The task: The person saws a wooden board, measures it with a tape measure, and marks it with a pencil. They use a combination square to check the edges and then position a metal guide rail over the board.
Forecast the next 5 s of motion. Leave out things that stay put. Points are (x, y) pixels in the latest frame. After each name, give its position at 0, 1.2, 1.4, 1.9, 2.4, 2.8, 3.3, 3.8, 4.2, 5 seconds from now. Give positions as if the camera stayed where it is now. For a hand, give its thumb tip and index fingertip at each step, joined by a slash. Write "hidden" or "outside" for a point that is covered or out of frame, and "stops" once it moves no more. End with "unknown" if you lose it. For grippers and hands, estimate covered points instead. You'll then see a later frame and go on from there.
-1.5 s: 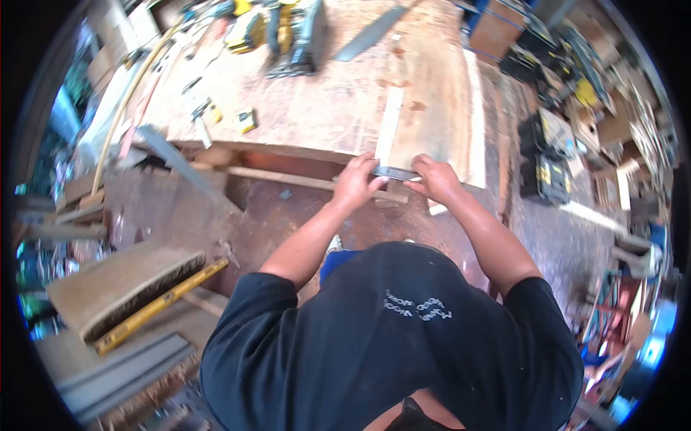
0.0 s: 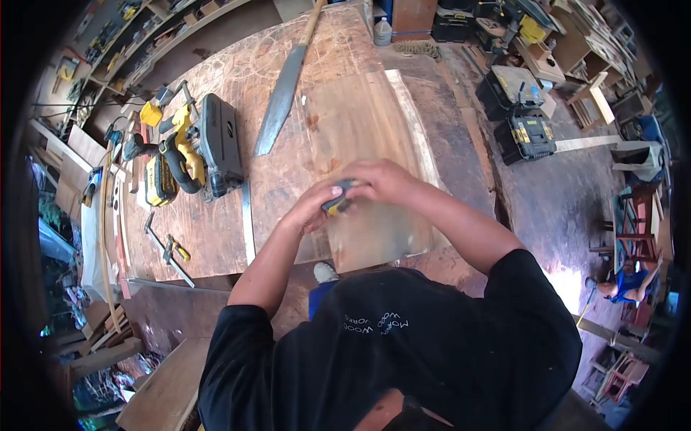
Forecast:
yellow and black tape measure: (337, 199) (279, 112) (270, 110) (261, 113) (263, 114) (276, 171) (298, 276) (307, 277) (308, 279) (227, 279)
wooden pencil: hidden (432, 77) (426, 77) (421, 77) (420, 76) (416, 109) (468, 222) (470, 223) (472, 223) (385, 285)
left hand: (338, 185)/(353, 183) (291, 105)/(292, 109) (276, 100)/(277, 105) (272, 101)/(271, 107) (272, 102)/(271, 109) (283, 165)/(286, 166) (304, 269)/(312, 264) (322, 259)/(326, 261) (320, 266)/(324, 264) (201, 257)/(190, 250)
right hand: (350, 194)/(341, 179) (411, 81)/(411, 82) (410, 84)/(413, 85) (404, 83)/(408, 86) (404, 83)/(411, 87) (404, 122)/(406, 123) (454, 231)/(458, 232) (453, 232)/(458, 234) (455, 234)/(460, 234) (367, 297)/(369, 285)

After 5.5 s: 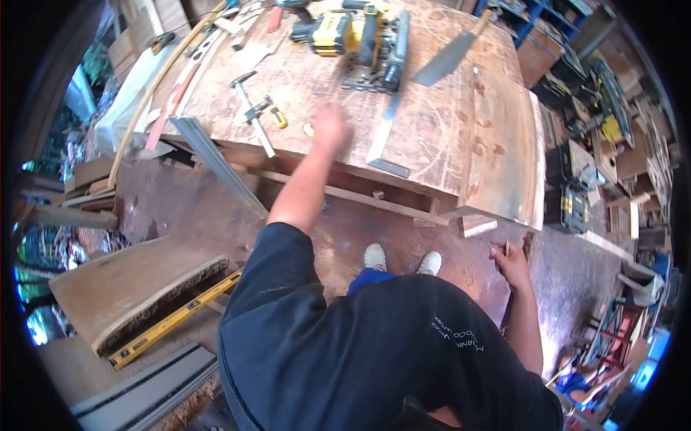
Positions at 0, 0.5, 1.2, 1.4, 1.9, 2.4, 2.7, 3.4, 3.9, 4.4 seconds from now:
yellow and black tape measure: (309, 129) (309, 129) (309, 129) (309, 129) (309, 129) (309, 129) (312, 128) (326, 131) (343, 142) (474, 235)
wooden pencil: (507, 249) (477, 228) (479, 233) (480, 230) (479, 229) (477, 227) (481, 232) (484, 235) (486, 239) (498, 231)
left hand: (352, 127)/(342, 112) (387, 173)/(382, 159) (382, 176)/(381, 162) (382, 176)/(381, 163) (382, 176)/(382, 162) (374, 157)/(372, 141) (348, 136)/(343, 119) (333, 139)/(329, 127) (348, 151)/(345, 129) (468, 244)/(481, 210)
right hand: (491, 251)/(491, 244) (461, 233)/(462, 226) (463, 237)/(463, 232) (464, 234)/(464, 228) (463, 234)/(464, 227) (463, 233)/(464, 227) (465, 236)/(466, 229) (470, 239)/(470, 232) (471, 242)/(471, 237) (484, 231)/(482, 232)

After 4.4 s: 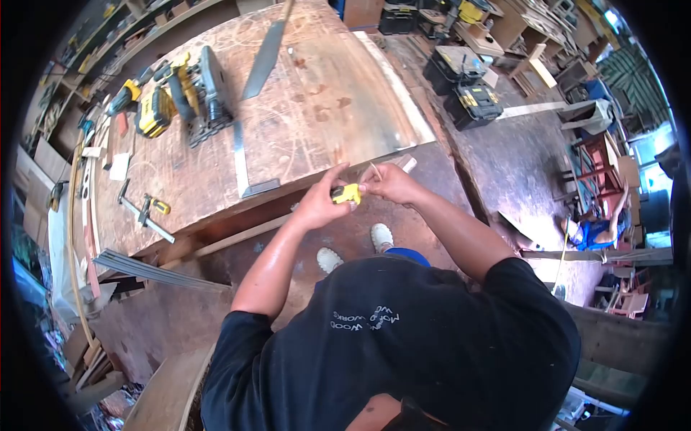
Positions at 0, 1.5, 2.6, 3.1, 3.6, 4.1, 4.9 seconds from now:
steel try square with dark handle: (241, 168) (241, 168) (297, 176) (339, 143) (331, 143) stops
yellow and black tape measure: (345, 195) (312, 172) (194, 199) stops
wooden pencil: (377, 172) (450, 119) (333, 205) (374, 173) stops
left hand: (349, 206)/(345, 167) (325, 159)/(320, 162) (294, 209)/(295, 202) (348, 177)/(334, 174) (344, 176)/(330, 169) (346, 174)/(330, 165) (346, 174)/(329, 163)
right hand: (362, 183)/(364, 184) (429, 125)/(431, 129) (333, 210)/(329, 198) (375, 179)/(371, 165) (370, 176)/(371, 163) stops

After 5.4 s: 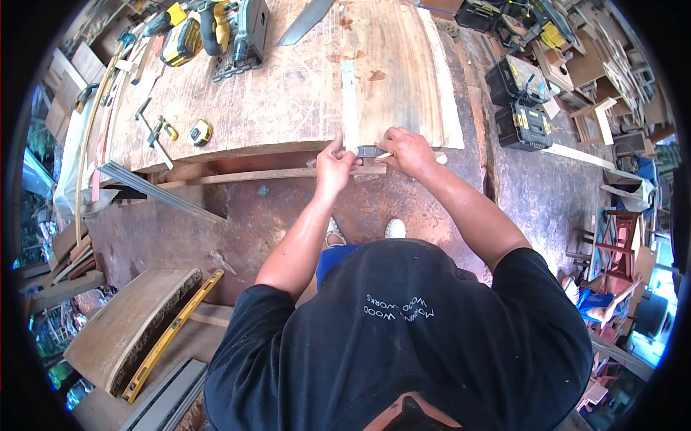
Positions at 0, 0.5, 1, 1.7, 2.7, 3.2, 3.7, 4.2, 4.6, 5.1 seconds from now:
wooden pencil: (383, 156) (384, 156) (387, 154) (388, 152) (395, 156) (394, 155) (392, 154) (394, 155) (402, 154) (415, 147)
left hand: (353, 152)/(341, 134) (352, 151)/(339, 134) (353, 151)/(337, 135) (352, 152)/(338, 134) (353, 152)/(339, 134) (353, 152)/(338, 134) (382, 162)/(382, 139) (376, 156)/(381, 141) (377, 156)/(383, 142) (370, 156)/(381, 141)
right hand: (381, 161)/(381, 147) (380, 161)/(382, 147) (381, 161)/(383, 147) (380, 162)/(382, 145) (387, 162)/(389, 147) (386, 161)/(389, 146) (389, 160)/(394, 149) (389, 160)/(393, 147) (396, 161)/(400, 146) (403, 153)/(408, 140)

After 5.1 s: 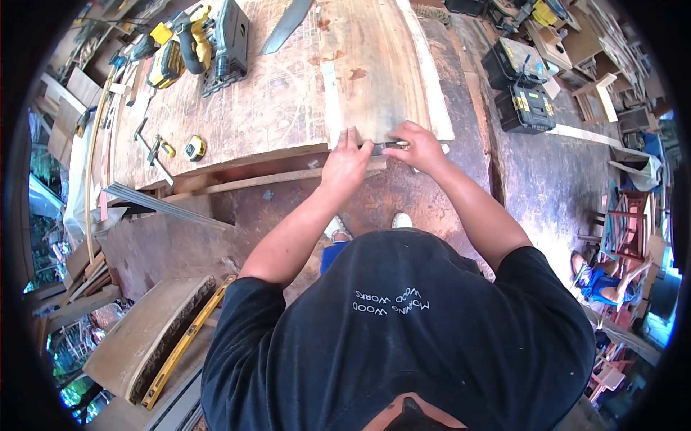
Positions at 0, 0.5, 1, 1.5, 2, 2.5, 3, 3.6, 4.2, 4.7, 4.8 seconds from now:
steel try square with dark handle: (334, 110) (335, 108) (337, 106) (397, 135) (496, 259) (517, 246) (525, 242) (503, 257) (414, 186) (350, 114) (340, 114)
wooden pencil: (399, 143) (484, 142) (493, 191) (494, 104) (495, 116) (482, 92) (487, 92) (477, 108) (469, 189) (400, 156) (389, 156)
left hand: (355, 157)/(365, 140) (357, 156)/(364, 143) (359, 155)/(363, 144) (432, 174)/(429, 161) (503, 259)/(494, 263) (525, 239)/(518, 243) (526, 240)/(521, 244) (501, 257)/(494, 259) (444, 217)/(445, 200) (380, 166)/(385, 147) (366, 165)/(370, 145)
right hand: (388, 150)/(392, 136) (482, 137)/(472, 141) (485, 187)/(485, 196) (490, 106)/(490, 112) (496, 122)/(497, 122) (486, 99)/(486, 97) (490, 96)/(489, 95) (479, 115)/(481, 116) (473, 204)/(457, 190) (400, 162)/(396, 145) (388, 160)/(386, 143)

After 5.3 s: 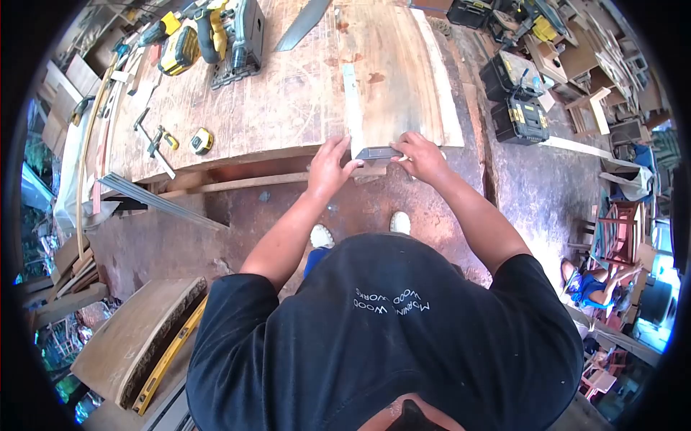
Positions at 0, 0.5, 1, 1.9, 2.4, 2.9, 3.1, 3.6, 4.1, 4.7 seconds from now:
left hand: (359, 162)/(347, 138) (359, 163)/(349, 139) (357, 163)/(348, 139) (372, 159)/(371, 139) unknown

